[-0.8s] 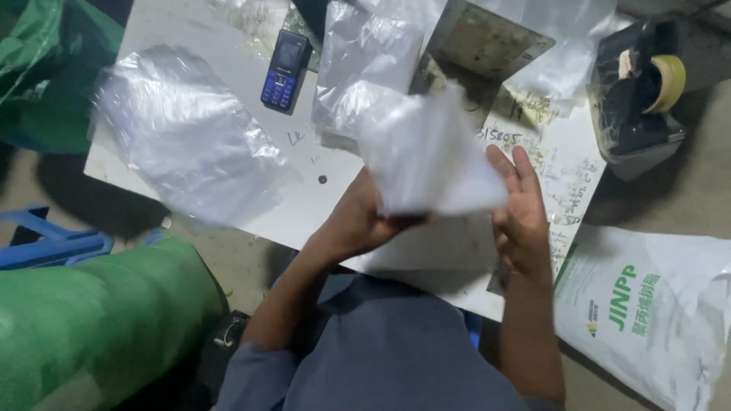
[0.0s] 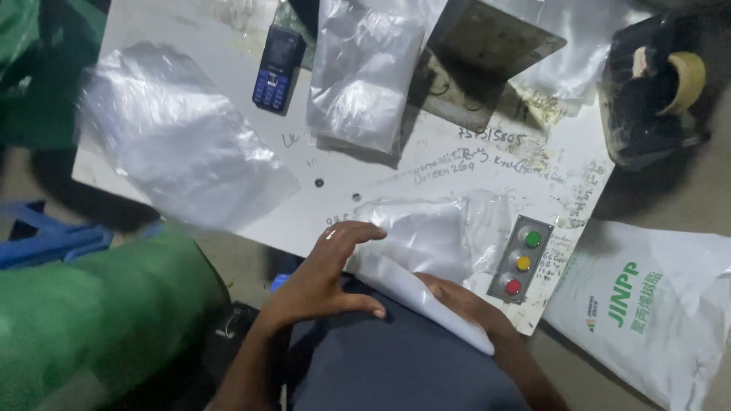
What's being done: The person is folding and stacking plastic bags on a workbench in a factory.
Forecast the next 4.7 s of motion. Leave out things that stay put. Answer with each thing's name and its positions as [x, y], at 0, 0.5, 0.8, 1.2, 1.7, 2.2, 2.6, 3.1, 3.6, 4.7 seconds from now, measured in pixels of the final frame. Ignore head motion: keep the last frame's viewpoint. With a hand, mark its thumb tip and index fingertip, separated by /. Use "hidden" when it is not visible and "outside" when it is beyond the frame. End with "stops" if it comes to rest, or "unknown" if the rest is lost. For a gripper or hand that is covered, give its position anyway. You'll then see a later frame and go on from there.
folded bundle of translucent plastic bags: [423, 299] [457, 199] [413, 200] [534, 189] [417, 207] [404, 211] [410, 241] [437, 223] [412, 240] [450, 244]
clear plastic bag: [432, 232] [431, 222] [431, 218] [430, 211] [426, 204] [405, 211] [413, 243] [428, 223] [406, 236] hidden
clear plastic bag: hidden hidden hidden hidden hidden hidden hidden [202, 144] [206, 160] [348, 190]
left hand: [384, 312]/[387, 249] [401, 223]/[379, 192] [406, 212]/[392, 197] [402, 235]/[397, 228] [406, 220]/[403, 185] [404, 230]/[400, 191] [382, 254]/[363, 207] [255, 171]/[247, 180] [256, 173]/[253, 180] [423, 179]/[422, 180]
right hand: [441, 282]/[405, 279] [470, 239]/[463, 220] [425, 256]/[449, 215] [521, 219]/[544, 208] [430, 215]/[466, 185] [414, 203]/[445, 197] [430, 266]/[444, 218] [453, 227]/[457, 228] [425, 260]/[433, 237] [453, 260]/[456, 243]

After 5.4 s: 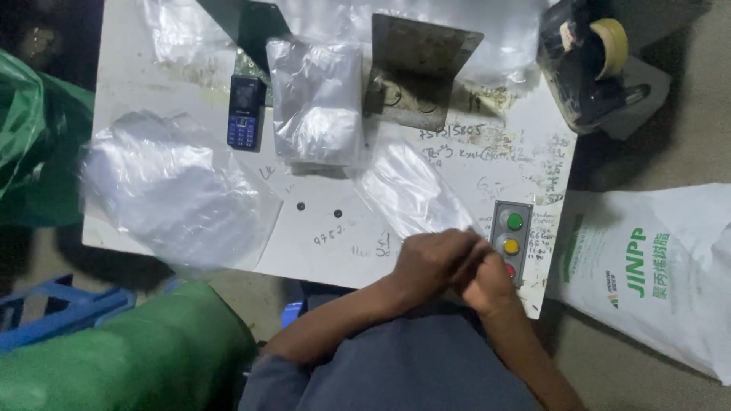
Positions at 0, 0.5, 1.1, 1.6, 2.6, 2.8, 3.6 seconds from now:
folded bundle of translucent plastic bags: [423, 203] [422, 204] [425, 246] [416, 247] [411, 251] [410, 211] [404, 214]
clear plastic bag: [413, 196] [422, 201] [425, 246] [416, 247] [411, 251] [410, 211] [404, 214]
left hand: [484, 252]/[478, 244] [430, 215]/[432, 187] [429, 216]/[427, 191] [423, 209]/[424, 204] [415, 237]/[402, 229] [407, 252]/[398, 255] [427, 243]/[417, 250]
right hand: [473, 228]/[457, 236] [439, 211]/[455, 190] [438, 230]/[450, 170] [421, 235]/[431, 207] [502, 189]/[511, 177] [661, 70]/[672, 85] [584, 162]/[567, 184]

